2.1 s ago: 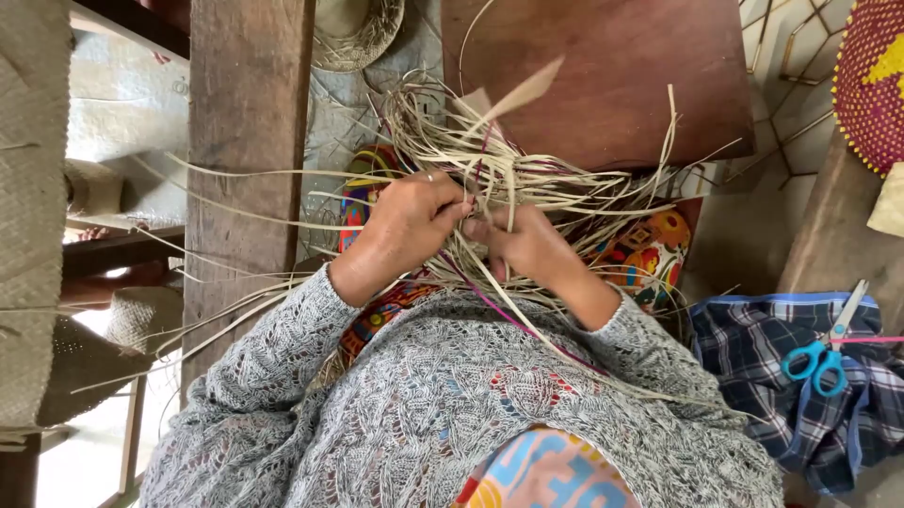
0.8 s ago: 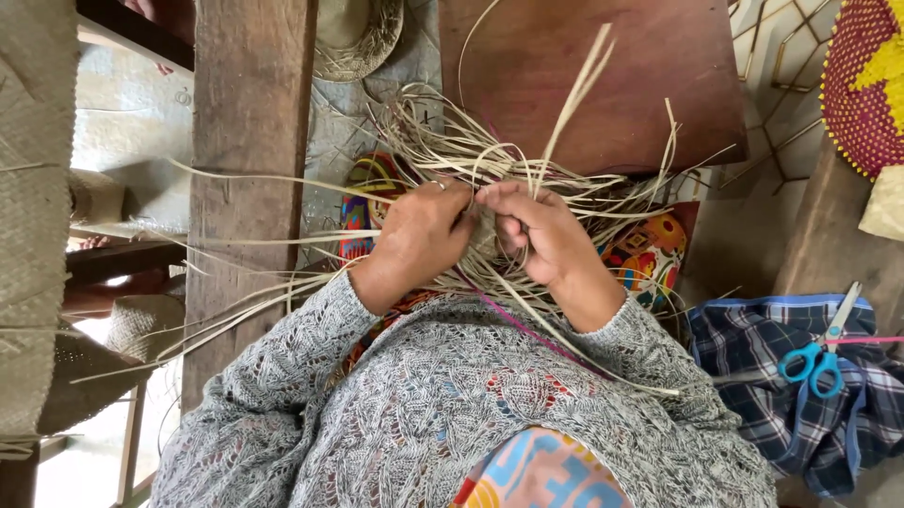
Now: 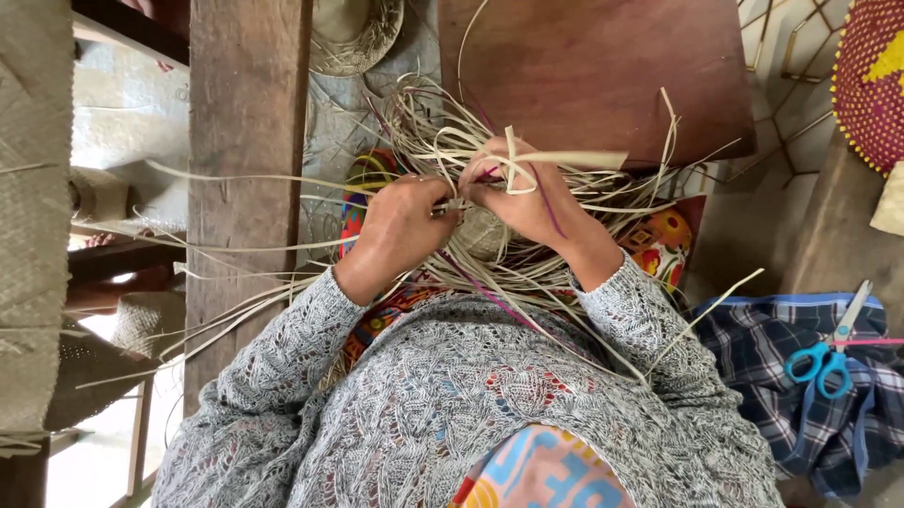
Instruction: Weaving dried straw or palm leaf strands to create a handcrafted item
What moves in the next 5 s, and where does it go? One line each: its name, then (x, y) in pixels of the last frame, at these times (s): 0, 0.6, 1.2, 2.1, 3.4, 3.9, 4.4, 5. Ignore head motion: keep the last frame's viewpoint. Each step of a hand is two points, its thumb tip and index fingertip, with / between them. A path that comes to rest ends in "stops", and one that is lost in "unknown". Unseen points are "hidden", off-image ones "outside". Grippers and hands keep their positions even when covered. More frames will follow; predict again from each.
left hand: (459, 216)/(450, 206) (460, 192)/(451, 194) (454, 179)/(447, 189) (459, 194)/(456, 183) (450, 198)/(440, 206) (459, 208)/(437, 211) (463, 195)/(452, 202) (463, 206)/(450, 207)
right hand: (463, 189)/(463, 182) (467, 191)/(472, 185) (475, 193)/(473, 183) (469, 192)/(474, 193) (458, 180)/(461, 172) (451, 166)/(455, 162) (467, 244)/(472, 236) (470, 232)/(468, 247)

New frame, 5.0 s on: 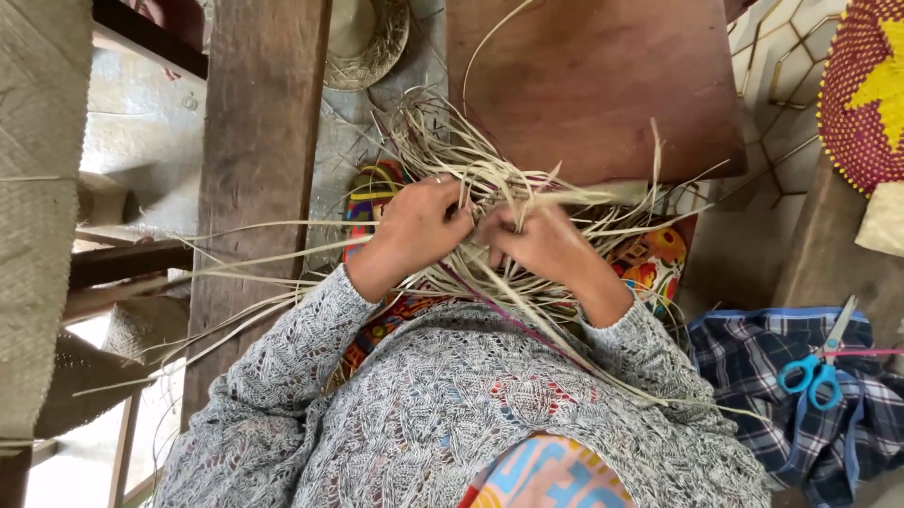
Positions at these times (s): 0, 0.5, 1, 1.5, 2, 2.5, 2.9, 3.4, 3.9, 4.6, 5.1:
partly woven straw piece with loose strands: (489, 226) (487, 234) (485, 233) (489, 238) (490, 231) (485, 231) (484, 236) (491, 223) (490, 218) (482, 207) (486, 202)
left hand: (471, 216)/(458, 217) (462, 221)/(459, 224) (461, 220)/(461, 223) (468, 228)/(448, 234) (460, 211)/(439, 223) (444, 214)/(436, 212) (434, 220)/(427, 222) (456, 200)/(444, 204) (462, 196)/(457, 191) (460, 191)/(452, 195) (454, 174)/(447, 199)
right hand: (480, 241)/(476, 256) (490, 212)/(478, 213) (494, 251)/(490, 252) (481, 183)/(478, 188) (482, 200)/(481, 170) (470, 202)/(446, 149) (459, 212)/(430, 162) (482, 128)/(476, 97) (552, 153)/(554, 132) (498, 207)/(498, 199) (528, 216)/(495, 216)

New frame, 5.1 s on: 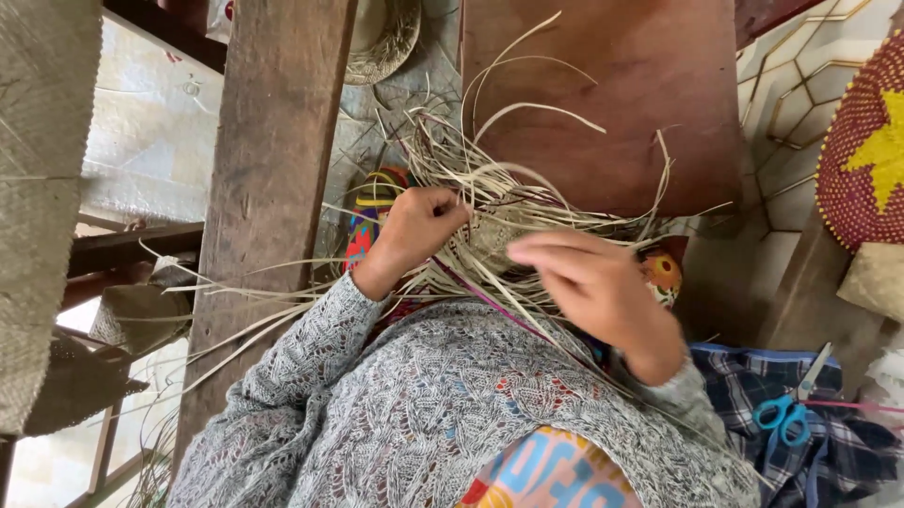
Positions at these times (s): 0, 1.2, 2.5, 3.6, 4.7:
partly woven straw piece with loose strands: (494, 231) (498, 236) (501, 249) (492, 244) (491, 260)
left hand: (466, 202)/(456, 225) (471, 210)/(460, 234) (461, 191)/(427, 235) (476, 219)/(472, 196) (462, 189)/(450, 167)
right hand: (539, 263)/(509, 263) (492, 286)/(499, 293) (637, 336)/(632, 317) (485, 215)/(487, 213) (443, 187)/(425, 168)

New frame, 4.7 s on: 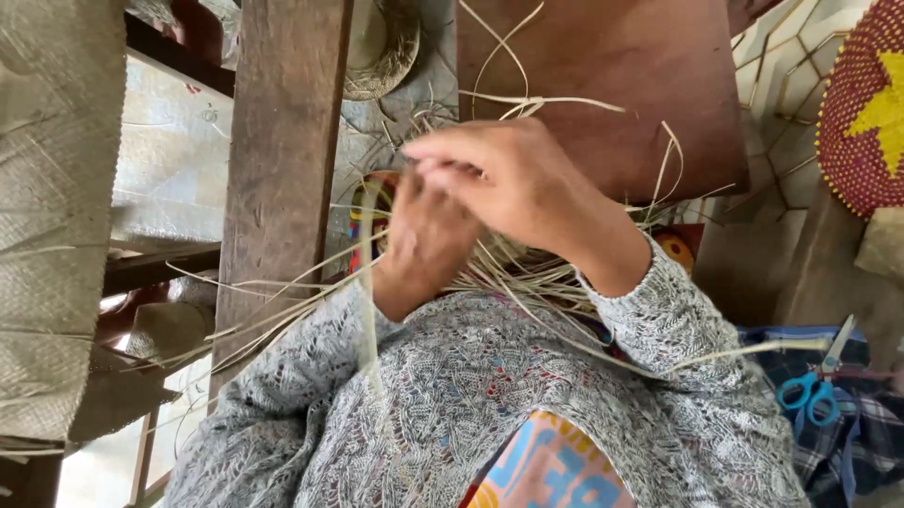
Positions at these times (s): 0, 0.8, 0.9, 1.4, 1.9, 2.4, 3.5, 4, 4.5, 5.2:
left hand: (460, 184)/(446, 163) (380, 179)/(377, 188) (432, 201)/(422, 205) (443, 208)/(446, 206) (442, 221)/(444, 220) (439, 225)/(435, 228) (437, 228)/(438, 233) (441, 228)/(447, 232) (445, 224)/(451, 223) (451, 221)/(450, 227)
right hand: (432, 175)/(414, 157) (470, 208)/(479, 208) (470, 205)/(477, 204) (460, 194)/(460, 188) (450, 201)/(453, 191) (455, 223)/(455, 200) (434, 223)/(441, 206) (464, 228)/(466, 229) (477, 206)/(476, 218) (505, 193)/(499, 188)

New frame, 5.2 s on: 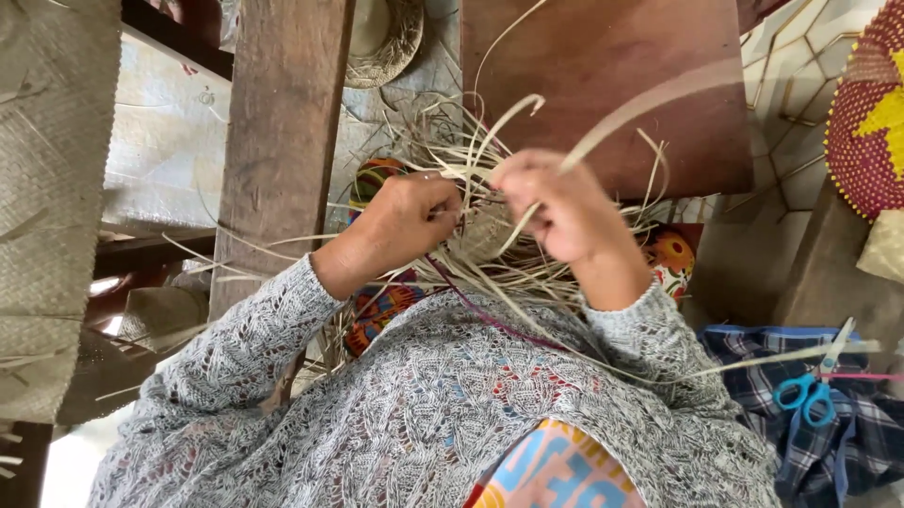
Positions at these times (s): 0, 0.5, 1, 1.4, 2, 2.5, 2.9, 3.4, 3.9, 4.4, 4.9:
left hand: (456, 213)/(454, 218) (452, 209)/(450, 211) (457, 201)/(459, 201) (452, 213)/(444, 216) (455, 215)/(443, 213) (458, 218)/(435, 223) (459, 212)/(451, 214) (456, 213)/(439, 218) (464, 224)/(448, 230) (462, 218)/(444, 218) (464, 210)/(444, 212)
right hand: (513, 185)/(506, 180) (458, 185)/(465, 179) (472, 229)/(471, 234) (463, 241)/(457, 247) (524, 176)/(525, 169) (476, 182)/(486, 184) (479, 264)/(483, 255) (472, 242)/(465, 239) (498, 210)/(489, 207) (494, 232)/(521, 224) (492, 210)/(506, 219)

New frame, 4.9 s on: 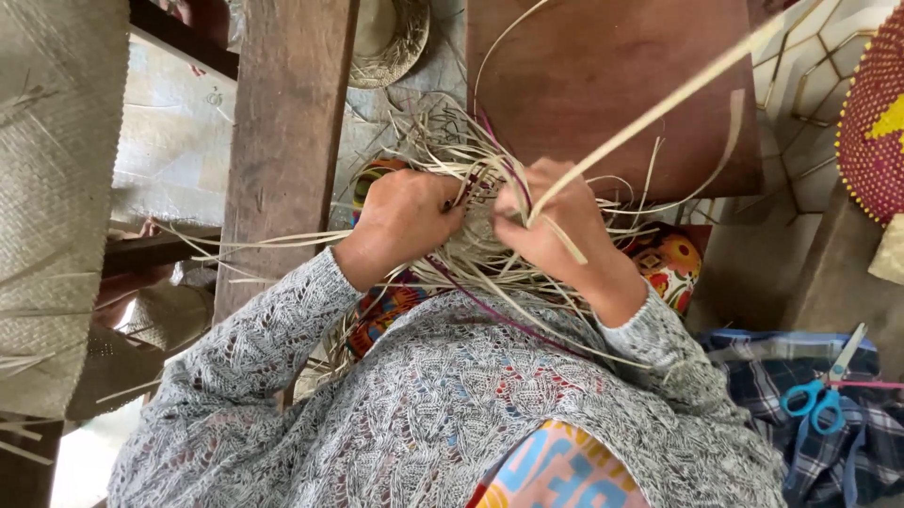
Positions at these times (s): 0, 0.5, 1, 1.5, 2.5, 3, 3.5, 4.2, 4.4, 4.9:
partly woven straw piece with loose strands: (483, 223) (481, 226) (486, 221) (478, 225) (509, 209) (505, 264) (495, 255) (490, 276) (477, 277) (503, 284)
left hand: (464, 211)/(444, 212) (447, 195)/(431, 211) (473, 187)/(447, 201) (490, 156)/(460, 183) (499, 155)/(476, 167) (506, 237)/(481, 236) (481, 271)/(441, 279) (504, 238)/(492, 245) (486, 263)/(481, 255) (463, 258)/(480, 248)
right hand: (491, 211)/(506, 220) outside/(832, 172) (437, 307)/(475, 283) (469, 272)/(484, 218) (553, 355)/(542, 338) (563, 263)/(557, 254) (539, 259)/(546, 201) (544, 299)/(524, 255) (541, 317)/(520, 255) (609, 327)/(630, 310)

